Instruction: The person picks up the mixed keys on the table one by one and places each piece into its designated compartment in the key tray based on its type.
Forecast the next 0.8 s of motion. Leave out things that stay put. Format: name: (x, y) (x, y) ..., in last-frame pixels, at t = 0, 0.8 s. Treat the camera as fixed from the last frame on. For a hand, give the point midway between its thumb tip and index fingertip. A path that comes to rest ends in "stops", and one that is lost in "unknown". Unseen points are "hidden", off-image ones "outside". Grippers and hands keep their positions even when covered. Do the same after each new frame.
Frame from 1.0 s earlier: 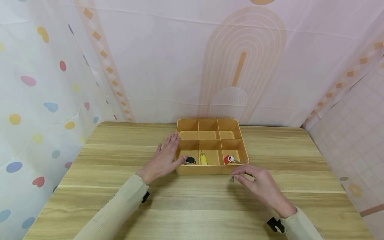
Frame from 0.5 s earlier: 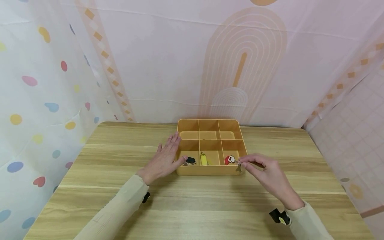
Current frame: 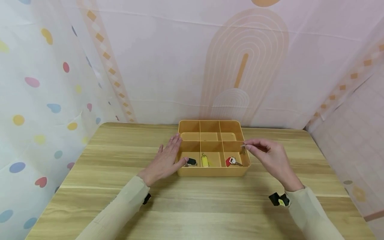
small metal key: (242, 150) (238, 134)
right hand: (236, 145) (230, 129)

